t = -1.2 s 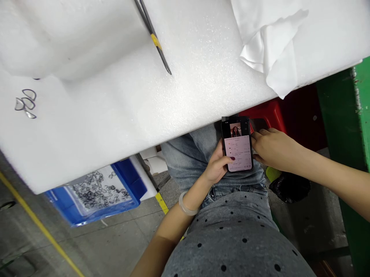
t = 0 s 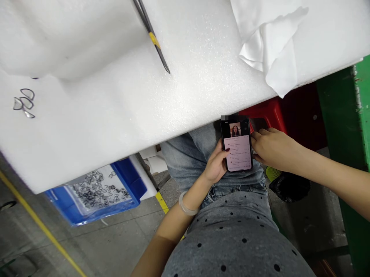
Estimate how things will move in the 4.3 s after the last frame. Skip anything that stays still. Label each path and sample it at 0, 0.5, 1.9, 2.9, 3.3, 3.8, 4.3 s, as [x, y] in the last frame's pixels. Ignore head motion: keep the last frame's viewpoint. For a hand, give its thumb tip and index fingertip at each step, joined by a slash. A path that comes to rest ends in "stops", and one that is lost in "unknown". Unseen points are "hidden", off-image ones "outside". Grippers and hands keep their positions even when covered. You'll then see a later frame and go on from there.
right hand: [253, 150]/[255, 143] [253, 142]/[259, 139] [249, 137]/[233, 127] [253, 136]/[238, 132] [254, 136]/[238, 131] [254, 134]/[238, 122] [250, 132]/[251, 117]

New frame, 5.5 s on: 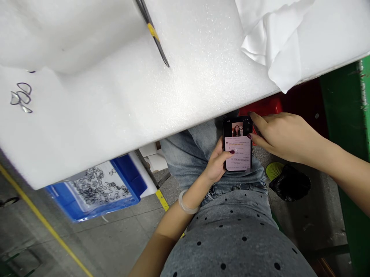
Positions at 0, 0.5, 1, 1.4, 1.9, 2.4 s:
black smartphone: [238, 144] [238, 144] [239, 144] [239, 145] [240, 147] [243, 149]
left hand: [235, 152]/[234, 133] [234, 155]/[233, 133] [235, 158]/[234, 134] [235, 159]/[234, 134] [237, 156]/[238, 135] [234, 145]/[240, 137]
right hand: [250, 133]/[253, 120] [250, 133]/[254, 121] [245, 131]/[259, 124] [245, 130]/[258, 124] [246, 133]/[257, 125] [256, 145]/[246, 119]

